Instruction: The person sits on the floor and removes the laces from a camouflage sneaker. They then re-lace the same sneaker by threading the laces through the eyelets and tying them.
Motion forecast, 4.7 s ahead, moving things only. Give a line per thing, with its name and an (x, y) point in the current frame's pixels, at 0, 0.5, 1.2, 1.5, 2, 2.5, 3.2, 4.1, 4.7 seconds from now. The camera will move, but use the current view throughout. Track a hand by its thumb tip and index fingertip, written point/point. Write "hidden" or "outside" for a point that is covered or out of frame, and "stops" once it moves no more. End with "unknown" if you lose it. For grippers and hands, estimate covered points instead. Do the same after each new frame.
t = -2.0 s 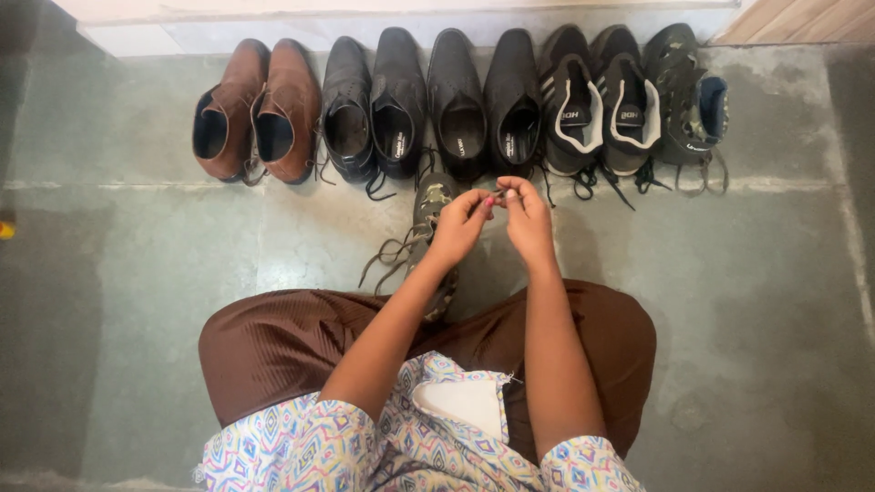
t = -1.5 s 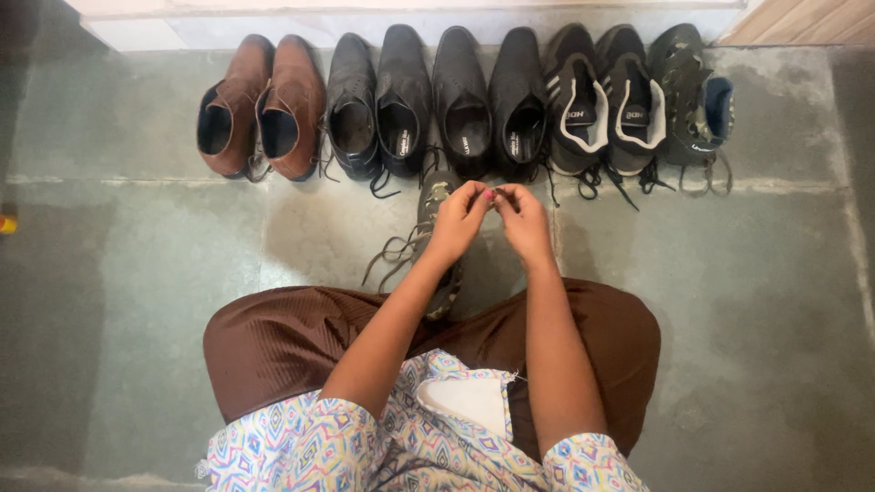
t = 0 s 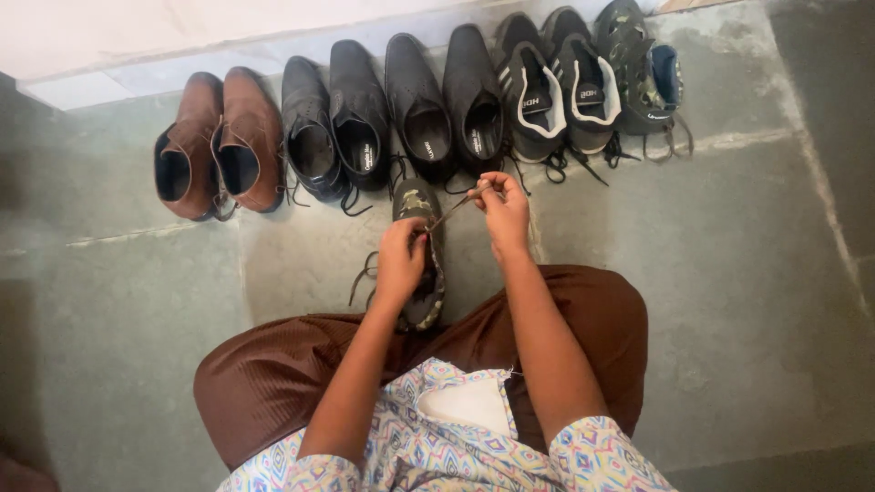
olive-brown shoelace: (448, 215) (442, 220) (440, 224) (438, 223) (433, 224) (406, 236) (360, 247) (404, 231) (403, 230)
left hand: (423, 237)/(423, 224) (402, 248)/(402, 242) (413, 250)/(408, 245) (412, 248)/(407, 245) (403, 246)/(403, 242) (397, 245)/(398, 240) (315, 244)/(318, 253) (394, 249)/(395, 235) (393, 251)/(396, 238)
right hand: (484, 181)/(482, 178) (485, 188)/(484, 180) (483, 204)/(485, 184) (468, 216)/(474, 184) (459, 225)/(483, 187) (441, 245)/(444, 237) (451, 243)/(449, 240) (442, 229)/(441, 218) (429, 231)/(426, 223)

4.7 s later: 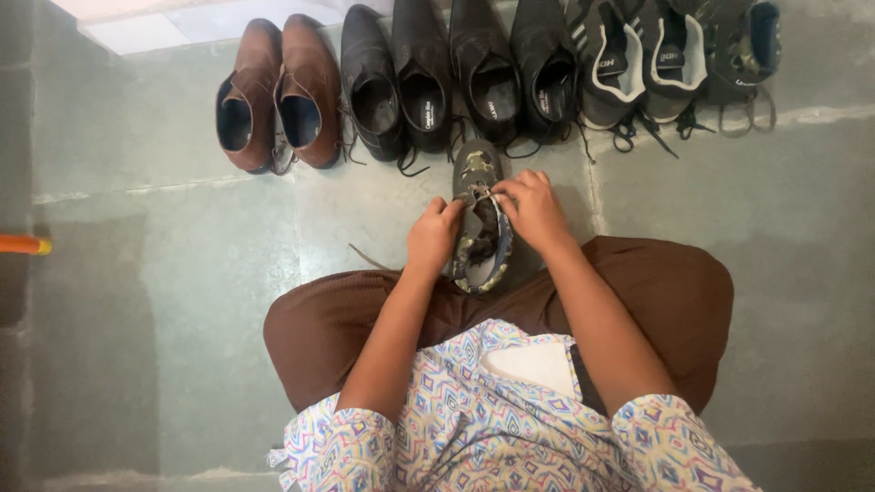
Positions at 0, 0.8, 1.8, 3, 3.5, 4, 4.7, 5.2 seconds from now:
olive-brown shoelace: (472, 195) (469, 198) (452, 197) (473, 199) stops
left hand: (459, 216)/(463, 204) (454, 204)/(454, 200) (429, 194)/(427, 192) (458, 214)/(464, 202) (457, 210)/(461, 204) (444, 199)/(450, 201) (453, 210)/(454, 198) (455, 208)/(457, 202)
right hand: (499, 197)/(496, 190) (489, 200)/(507, 185) (504, 215)/(505, 199) (505, 202)/(501, 190) (502, 195)/(496, 185) (498, 199)/(495, 187) (497, 192)/(494, 183) (492, 201)/(494, 186)

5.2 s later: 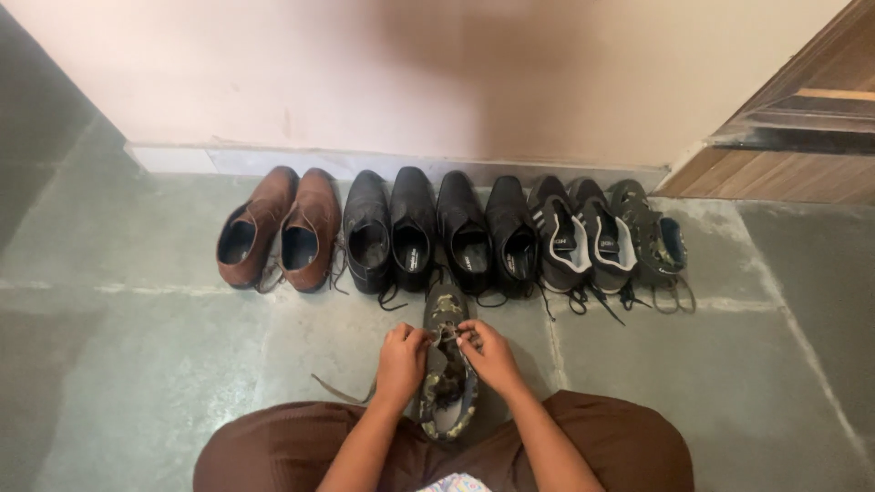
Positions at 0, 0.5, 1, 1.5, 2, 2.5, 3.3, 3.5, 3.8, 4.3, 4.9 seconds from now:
left hand: (426, 341)/(428, 336) (426, 342)/(427, 333) (431, 347)/(435, 339) (427, 338)/(425, 338) (429, 338)/(426, 336) (427, 338)/(425, 335) (432, 343)/(434, 335) (433, 341)/(433, 335) (432, 339)/(432, 338) (422, 331)/(423, 328) (409, 332)/(413, 333)
right hand: (459, 340)/(461, 327) (461, 343)/(462, 331) (460, 345)/(458, 332) (455, 345)/(449, 331) (447, 348)/(450, 336) (445, 348)/(448, 335) (447, 344)/(446, 332) (448, 340)/(446, 331) (455, 338)/(460, 326) (467, 350)/(467, 334) (486, 350)/(472, 336)

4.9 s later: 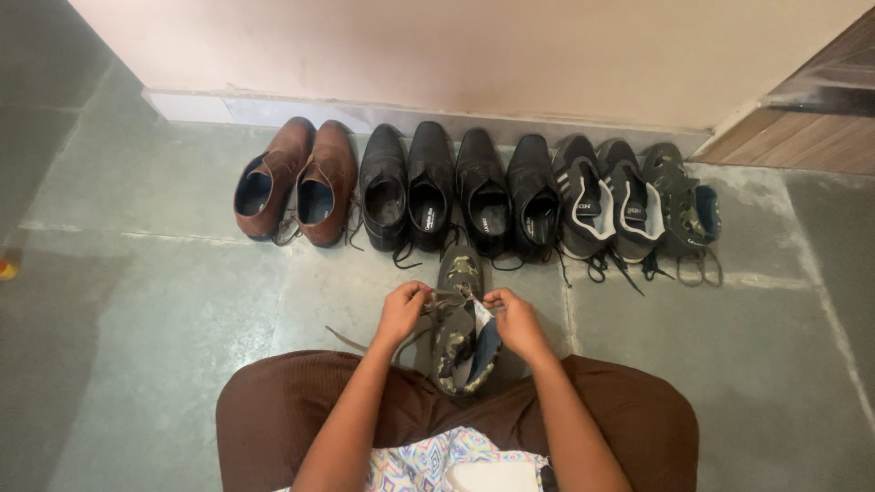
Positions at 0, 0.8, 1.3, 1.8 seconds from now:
olive-brown shoelace: (437, 299) (420, 292) (501, 295) (546, 280)
left hand: (424, 290)/(427, 291) (399, 283)/(406, 301) (485, 353)/(484, 354) (460, 312)/(460, 302)
right hand: (501, 311)/(487, 296) (447, 320)/(446, 306) (524, 293)/(512, 297) (649, 266)/(632, 277)

